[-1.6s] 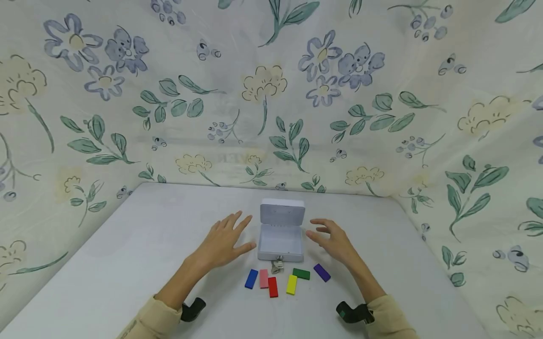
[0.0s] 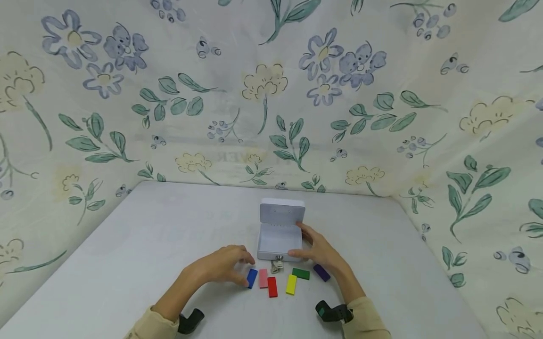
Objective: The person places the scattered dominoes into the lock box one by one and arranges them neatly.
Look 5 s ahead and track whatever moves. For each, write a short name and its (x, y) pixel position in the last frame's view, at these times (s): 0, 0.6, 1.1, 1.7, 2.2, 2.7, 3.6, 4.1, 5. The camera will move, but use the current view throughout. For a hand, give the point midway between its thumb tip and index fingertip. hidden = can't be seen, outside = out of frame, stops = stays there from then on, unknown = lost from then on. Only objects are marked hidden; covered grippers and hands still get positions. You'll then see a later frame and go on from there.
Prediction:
blue domino: (252, 278) (251, 278) (251, 276) (251, 269) (253, 264) (257, 258) (270, 245) (274, 244) (287, 240)
left hand: (246, 276) (246, 280) (245, 279) (244, 270) (248, 265) (251, 260) (263, 248) (268, 246) (281, 242)

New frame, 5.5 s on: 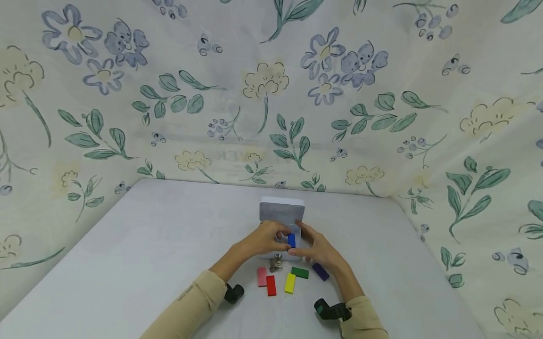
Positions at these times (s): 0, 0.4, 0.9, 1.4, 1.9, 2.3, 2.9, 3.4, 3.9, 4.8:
left hand: (285, 241) (286, 242) (289, 242) (290, 243) (290, 243) (290, 244) (290, 243) (285, 242) (273, 249) (259, 259)

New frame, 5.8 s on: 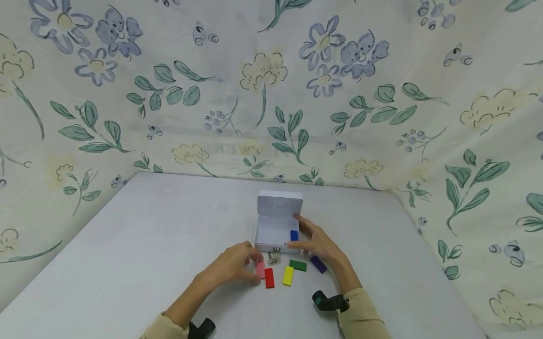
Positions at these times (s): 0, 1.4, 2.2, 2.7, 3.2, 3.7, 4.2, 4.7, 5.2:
pink domino: (260, 268) (260, 266) (263, 252) (269, 247) (273, 241) (278, 237) (281, 235) (285, 236) (287, 235)
left hand: (256, 272) (256, 269) (259, 254) (263, 249) (268, 242) (273, 238) (276, 237) (280, 237) (281, 237)

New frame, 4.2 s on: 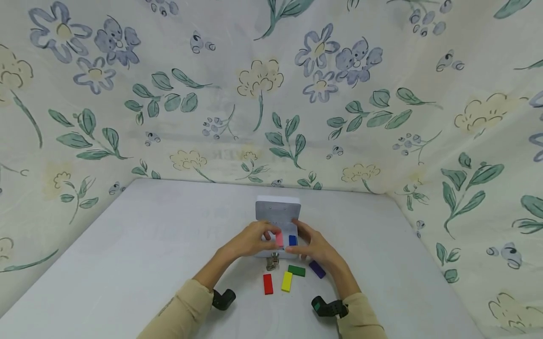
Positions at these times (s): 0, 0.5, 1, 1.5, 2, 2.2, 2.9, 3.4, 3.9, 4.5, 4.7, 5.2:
left hand: (274, 241) (278, 242) (279, 241) (280, 241) (281, 241) (281, 241) (281, 242) (281, 239) (279, 240) (276, 244) (273, 247) (273, 259)

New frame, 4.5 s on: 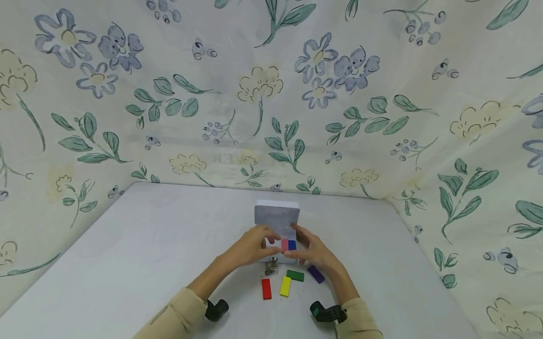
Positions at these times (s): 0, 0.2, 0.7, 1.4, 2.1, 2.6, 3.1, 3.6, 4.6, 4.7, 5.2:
red domino: (266, 288) (266, 288) (266, 288) (266, 288) (267, 288) (267, 288) (266, 288) (265, 287) (267, 277) (266, 273) (266, 262)
left hand: (275, 247) (272, 251) (272, 262) (264, 280) (264, 291) (264, 291) (264, 290) (263, 290) (263, 278) (262, 275) (261, 262)

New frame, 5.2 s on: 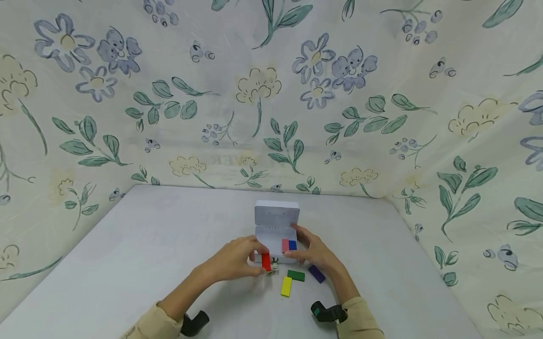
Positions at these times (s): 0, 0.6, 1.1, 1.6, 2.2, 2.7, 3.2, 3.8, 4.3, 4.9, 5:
red domino: (266, 263) (267, 250) (268, 245) (267, 238) (267, 239) (269, 240) (275, 240) (279, 243) stops
left hand: (261, 263) (262, 253) (263, 246) (261, 240) (261, 240) (263, 242) (269, 242) (273, 244) stops

